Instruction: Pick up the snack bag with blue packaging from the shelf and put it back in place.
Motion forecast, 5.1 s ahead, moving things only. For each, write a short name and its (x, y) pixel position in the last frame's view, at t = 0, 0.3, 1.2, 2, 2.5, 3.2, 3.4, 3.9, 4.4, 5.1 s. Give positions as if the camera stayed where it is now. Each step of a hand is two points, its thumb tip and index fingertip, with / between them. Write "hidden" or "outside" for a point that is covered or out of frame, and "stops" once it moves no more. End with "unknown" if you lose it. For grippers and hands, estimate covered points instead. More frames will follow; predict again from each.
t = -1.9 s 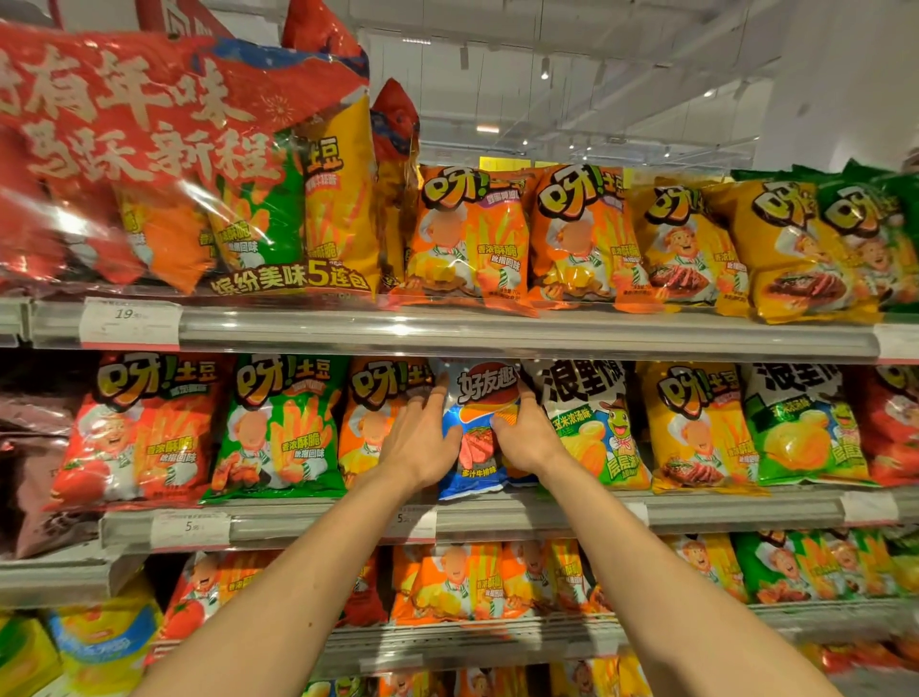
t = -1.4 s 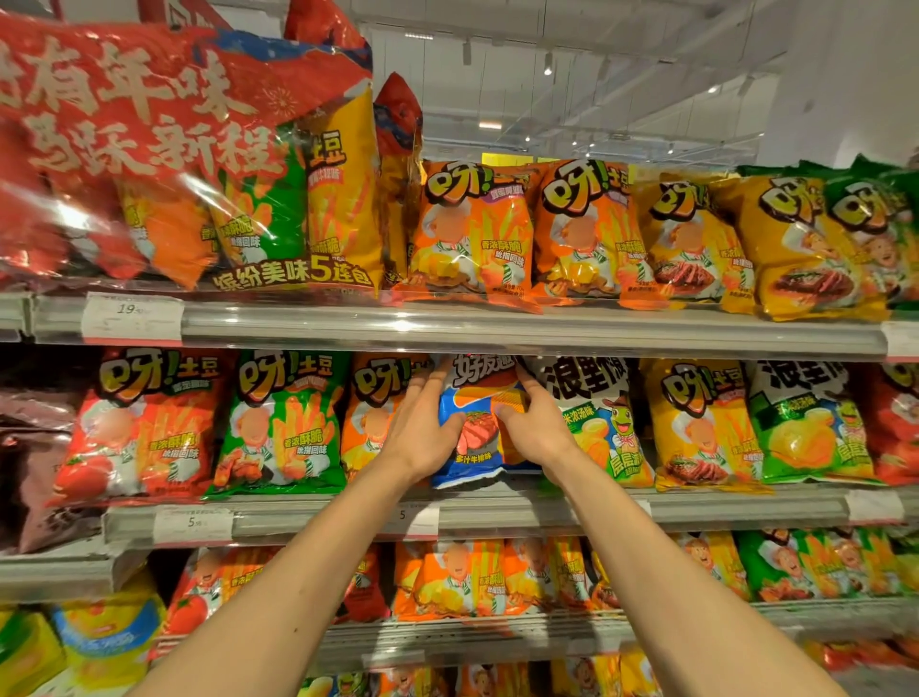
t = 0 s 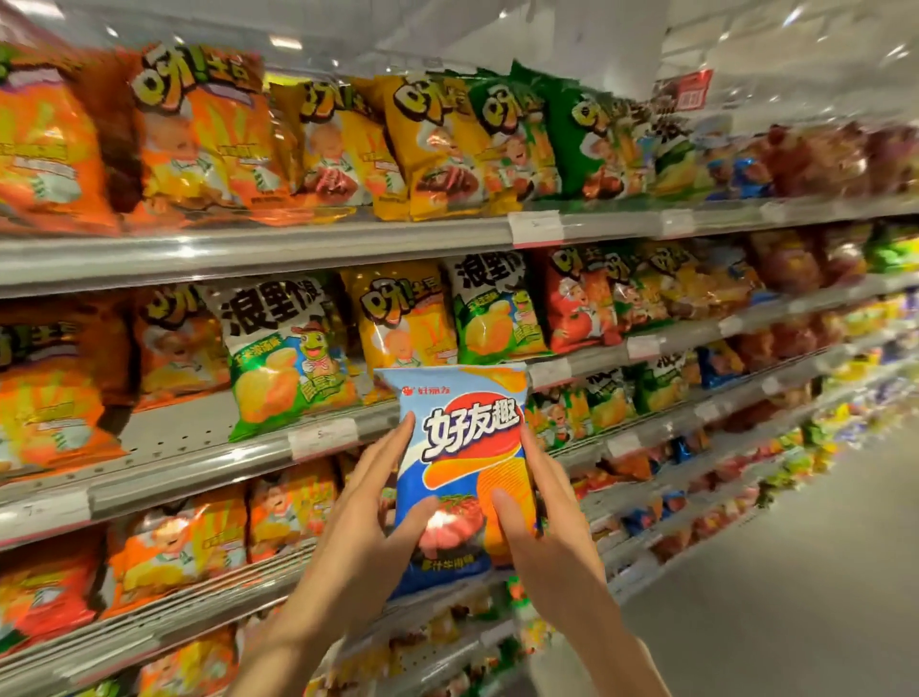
blue chip bag: (459, 474) (578, 431) (728, 314) (757, 280) (756, 275) (753, 274) (753, 275) (751, 268) (737, 274) (730, 274)
orange potato stick bag: hidden hidden (704, 286) (704, 286) (697, 286) (708, 283) (722, 279) (767, 283) stops
left hand: (433, 495)/(412, 414) (560, 444)/(543, 374) (722, 322)/(705, 281) (754, 283)/(729, 254) (744, 281)/(725, 250) (741, 281)/(721, 250) (743, 279)/(719, 249) (736, 266)/(720, 238) (721, 277)/(713, 251) (742, 276)/(725, 258)
right hand: (501, 483)/(524, 423) (614, 444)/(636, 393) (748, 319)/(761, 285) (767, 278)/(762, 251) (716, 270)/(722, 260) (734, 256)/(730, 251) (747, 252)/(752, 247) (801, 260)/(803, 251) (808, 263)/(807, 257) (809, 268)/(813, 261)

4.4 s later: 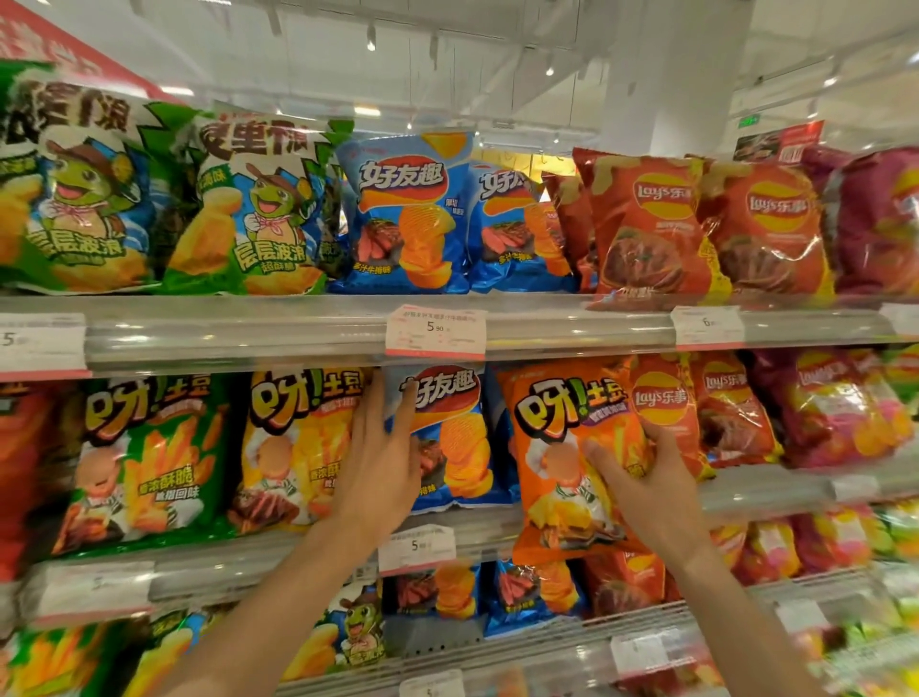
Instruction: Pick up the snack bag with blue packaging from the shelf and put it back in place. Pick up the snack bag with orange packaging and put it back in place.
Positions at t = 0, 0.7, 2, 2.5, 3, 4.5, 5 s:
orange potato stick bag: (574, 457) (576, 460) (104, 606) outside outside outside outside
left hand: (411, 439)/(405, 385) (472, 442)/(461, 396) outside unknown
right hand: (588, 442)/(636, 418) (596, 454)/(631, 433) (64, 619)/(179, 544) outside outside outside outside

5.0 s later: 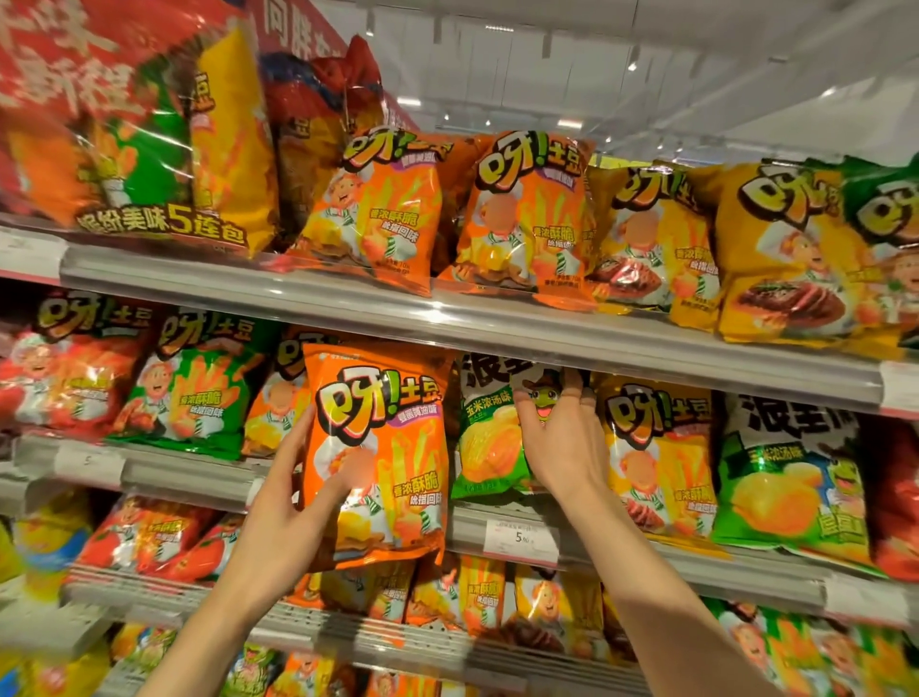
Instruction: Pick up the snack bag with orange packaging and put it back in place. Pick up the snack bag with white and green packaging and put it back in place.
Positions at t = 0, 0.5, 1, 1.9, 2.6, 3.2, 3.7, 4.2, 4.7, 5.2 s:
orange potato stick bag: (381, 453) (456, 446) (519, 435) (504, 429) (504, 429) (504, 429) hidden hidden hidden hidden
white and green chip bag: (513, 427) (599, 469) (673, 502) (619, 503) (667, 543) outside outside outside outside outside
left hand: (356, 468)/(314, 398) (435, 443)/(403, 377) (509, 424)/(465, 383) (606, 509)/(570, 424) (659, 563)/(623, 471) outside outside outside outside outside
right hand: (523, 389)/(566, 388) (623, 453)/(686, 419) (703, 490)/(774, 461) (648, 494)/(708, 459) (704, 548)/(747, 504) outside outside outside outside outside

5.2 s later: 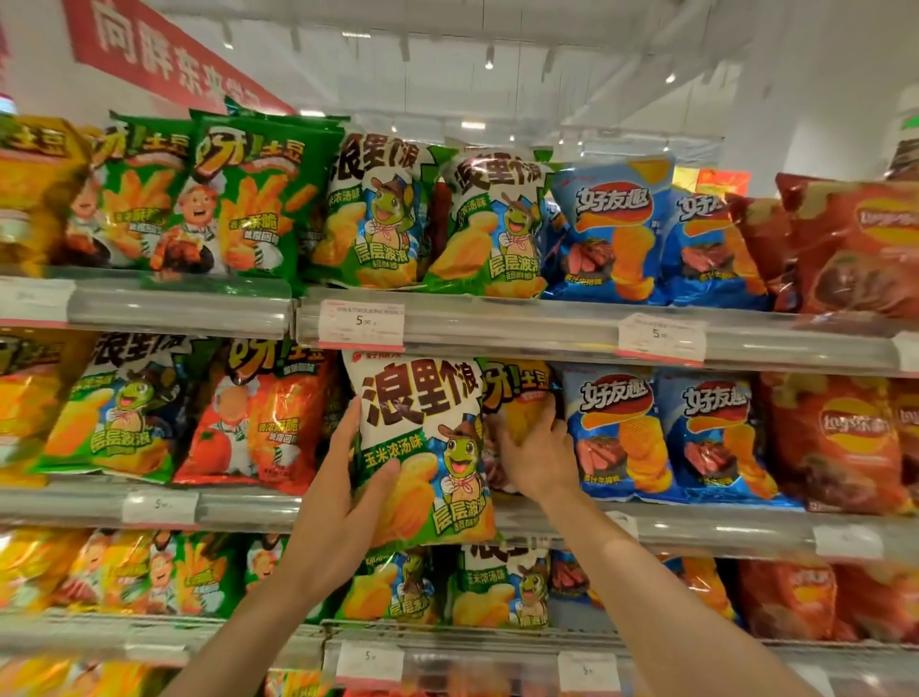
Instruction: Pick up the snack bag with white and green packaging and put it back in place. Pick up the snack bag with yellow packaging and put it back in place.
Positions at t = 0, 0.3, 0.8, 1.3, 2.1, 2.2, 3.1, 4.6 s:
white and green chip bag: (421, 448) (411, 448) (400, 448) (405, 451) (506, 424) stops
yellow potato stick bag: (517, 417) (509, 418) (498, 420) (506, 419) (639, 456) (640, 458) (632, 460) (159, 523)
left hand: (395, 464)/(359, 396) (383, 461)/(348, 396) (368, 459)/(336, 394) (375, 461)/(344, 396) (483, 404)/(464, 356) (482, 402)/(464, 355) (528, 426)/(515, 387) (51, 586)/(27, 477)
right hand: (497, 412)/(554, 394) (490, 412)/(547, 383) (485, 400)/(529, 379) (496, 396)/(548, 362) (655, 439)/(712, 405) (657, 439)/(714, 406) (646, 450)/(700, 416) (151, 527)/(224, 458)

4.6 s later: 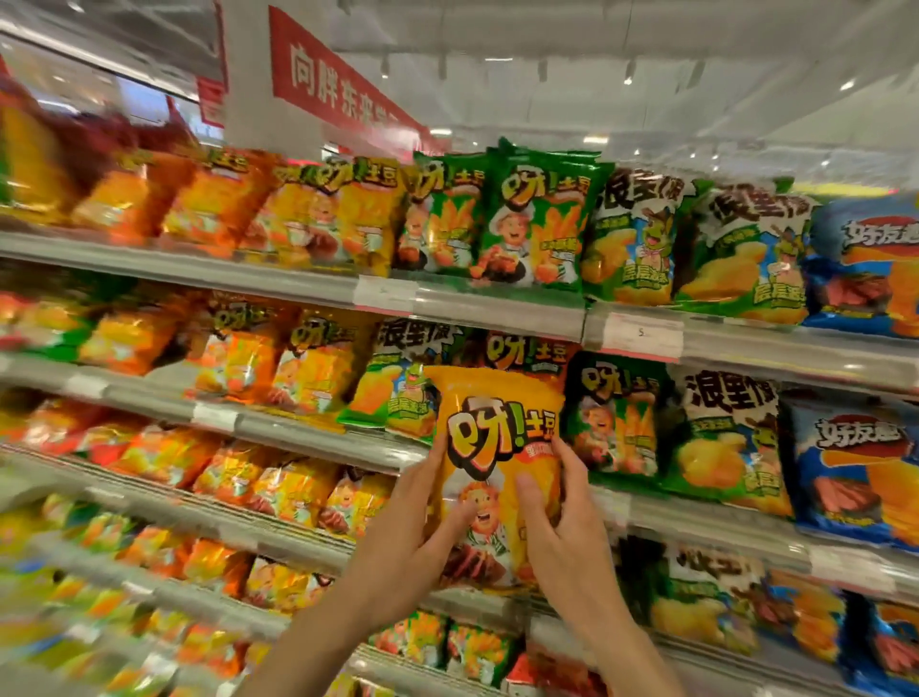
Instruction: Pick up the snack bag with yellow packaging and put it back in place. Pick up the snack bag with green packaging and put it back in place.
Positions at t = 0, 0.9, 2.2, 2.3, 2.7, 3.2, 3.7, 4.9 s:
yellow potato stick bag: (492, 474) (329, 397) (309, 385) (308, 384) (300, 381) (366, 385) (420, 388) (395, 383)
white and green chip bag: (402, 377) (402, 377) (393, 375) (392, 373) (381, 380) (415, 412) (440, 422) (369, 400)
left hand: (480, 502)/(454, 423) (280, 396)/(277, 352) (246, 369)/(256, 334) (243, 369)/(252, 334) (230, 370)/(245, 334) (310, 367)/(315, 335) (376, 369)/(379, 355) (356, 396)/(356, 343)
right hand: (523, 475)/(550, 432) (324, 384)/(363, 356) (397, 347)/(452, 349) (397, 343)/(437, 364) (391, 341)/(458, 337) (422, 393)/(501, 385) (450, 403)/(527, 404) (397, 383)/(456, 382)

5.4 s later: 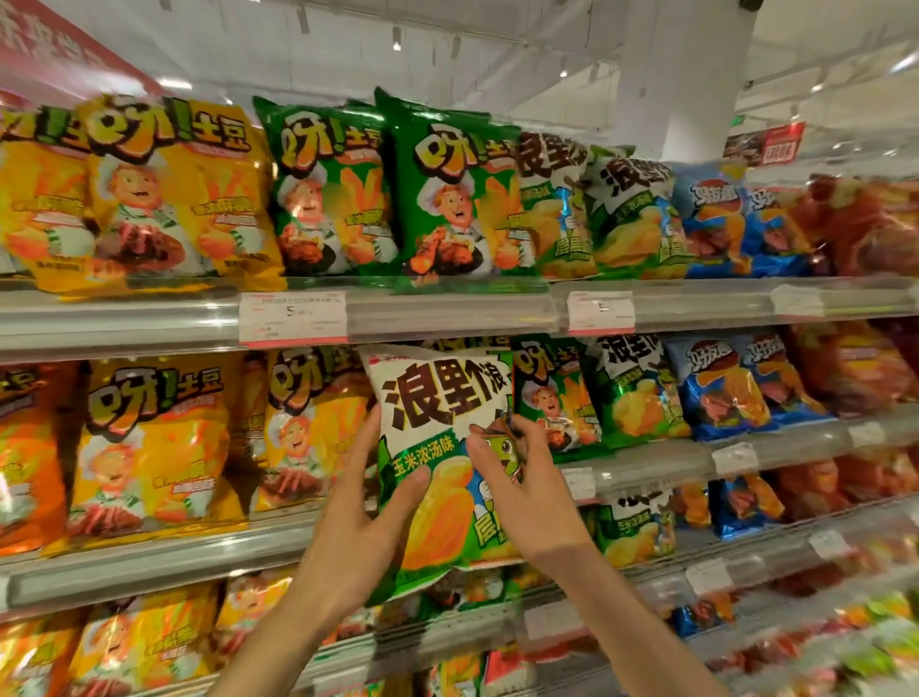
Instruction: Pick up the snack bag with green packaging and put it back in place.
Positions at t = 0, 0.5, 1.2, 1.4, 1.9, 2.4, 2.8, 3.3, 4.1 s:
white and green chip bag: (445, 463) (621, 422) (568, 428) (554, 430) (534, 435) (527, 434) (522, 436) stops
green potato stick bag: (553, 395) (565, 391) (581, 386) (561, 391) (556, 396) (556, 396) (563, 397) (570, 400) (607, 419)
left hand: (428, 465)/(382, 396) (626, 419)/(573, 367) (543, 436)/(508, 376) (530, 440)/(489, 380) (513, 443)/(471, 384) (499, 440)/(463, 382) (494, 440)/(457, 384) (491, 440)/(442, 380) (494, 448)/(448, 387)
right hand: (471, 434)/(501, 407) (641, 395)/(629, 375) (591, 388)/(607, 360) (553, 394)/(590, 358) (528, 403)/(572, 354) (539, 399)/(570, 357) (557, 394)/(576, 356) (568, 381)/(577, 354) (595, 425)/(625, 363)

